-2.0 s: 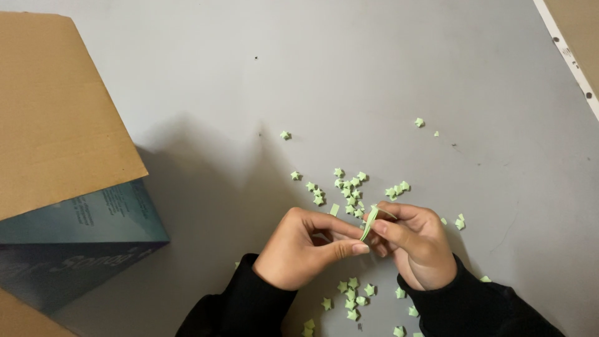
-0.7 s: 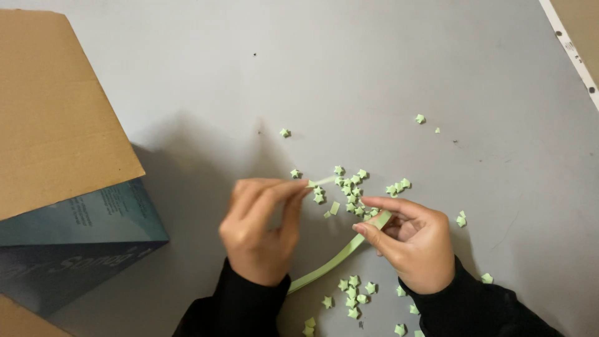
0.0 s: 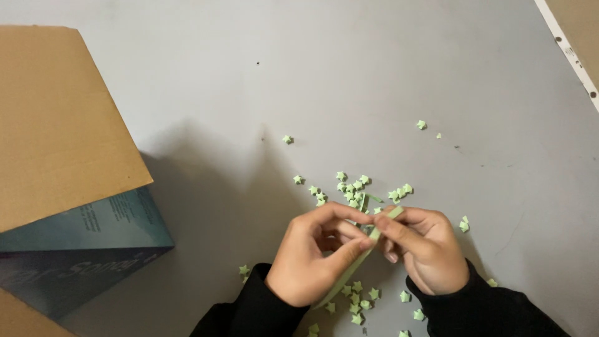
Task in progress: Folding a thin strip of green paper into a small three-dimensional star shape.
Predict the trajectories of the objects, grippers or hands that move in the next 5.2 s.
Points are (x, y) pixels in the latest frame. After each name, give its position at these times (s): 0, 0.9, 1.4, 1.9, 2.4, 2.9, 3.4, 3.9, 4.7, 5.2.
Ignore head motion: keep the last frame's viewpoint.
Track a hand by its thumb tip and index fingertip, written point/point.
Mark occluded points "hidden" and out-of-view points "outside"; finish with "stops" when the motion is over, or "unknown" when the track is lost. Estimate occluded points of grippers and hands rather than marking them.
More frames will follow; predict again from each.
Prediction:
thin green paper strip: (363, 255) (332, 207) (333, 211) (356, 203) (366, 229) (371, 221) (368, 223) (375, 219) (369, 224) (371, 226)
left hand: (372, 239)/(371, 223) (350, 214)/(360, 220) (353, 214)/(362, 228) (353, 215)/(356, 232) (353, 235)/(349, 248) (362, 217)/(356, 227) (352, 210)/(348, 222) (365, 219)/(364, 224) (365, 245)/(357, 240) (357, 250)/(354, 245)
right hand: (381, 221)/(371, 224) (377, 226)/(369, 219) (392, 215)/(382, 213) (374, 228)/(369, 226) (367, 234)/(366, 233) (366, 228)/(367, 232) (365, 231)/(365, 234) (373, 228)/(370, 227) (368, 230)/(370, 233) (370, 231)/(371, 234)

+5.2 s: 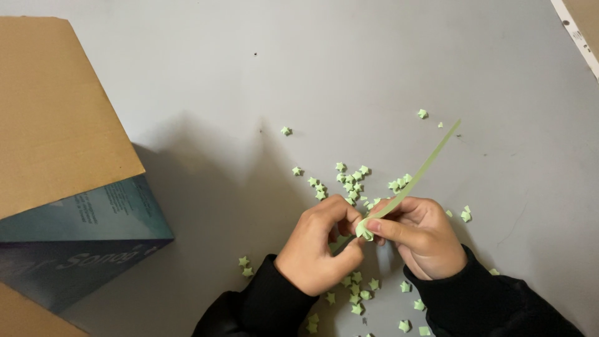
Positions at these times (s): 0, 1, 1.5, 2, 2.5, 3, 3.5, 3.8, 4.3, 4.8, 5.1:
thin green paper strip: (371, 218) (376, 219) (373, 221) (376, 213) (366, 214) (355, 211) (354, 207) (353, 209) (351, 208) (351, 212) (351, 213)
left hand: (356, 242)/(353, 237) (365, 225)/(358, 231) (363, 229)/(357, 236) (371, 241)/(368, 247) (363, 229)/(365, 234) (355, 211)/(349, 221) (354, 206)/(350, 217) (352, 205)/(347, 215) stops
right hand: (369, 223)/(371, 226) (377, 225)/(377, 227) (372, 226)/(374, 229) (373, 223)/(379, 218) (376, 215)/(376, 200) (368, 224)/(364, 215) (367, 224)/(361, 216) (364, 225)/(359, 215) (363, 225)/(359, 214) (361, 228)/(357, 220) (362, 230)/(357, 221)

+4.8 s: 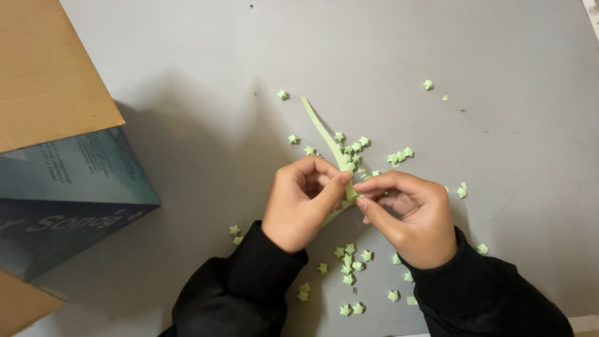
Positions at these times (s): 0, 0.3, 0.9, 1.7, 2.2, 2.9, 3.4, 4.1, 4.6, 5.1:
left hand: (350, 174)/(342, 186) (350, 174)/(342, 187) (354, 186)/(351, 168) (352, 196)/(348, 161) (349, 176)/(355, 171) (352, 174)/(354, 176) (360, 184)/(359, 183) (366, 192)/(369, 197) (364, 190)/(359, 185) (361, 188)/(362, 184)
right hand: (360, 200)/(356, 192) (360, 203)/(356, 194) (364, 197)/(364, 183) (361, 196)/(362, 186) (364, 194)/(362, 188) (363, 197)/(359, 190) (368, 195)/(366, 182) (367, 204)/(367, 184) (371, 201)/(372, 180) (381, 189)/(383, 180)

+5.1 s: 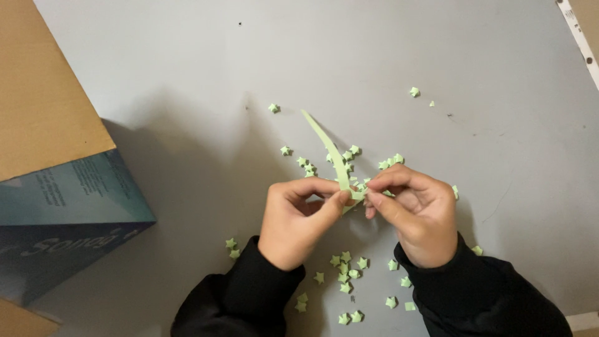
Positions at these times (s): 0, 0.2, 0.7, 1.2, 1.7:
thin green paper strip: (345, 186) (351, 193) (356, 193) (355, 190) (351, 188)
left hand: (350, 196)/(351, 192) (358, 206)/(361, 203) (359, 207)/(364, 200) (359, 203)/(364, 193) (361, 198)/(362, 195)
right hand: (371, 196)/(372, 187) (364, 209)/(363, 194) (365, 208)/(365, 194) (366, 199)/(364, 187) (372, 195)/(361, 187)

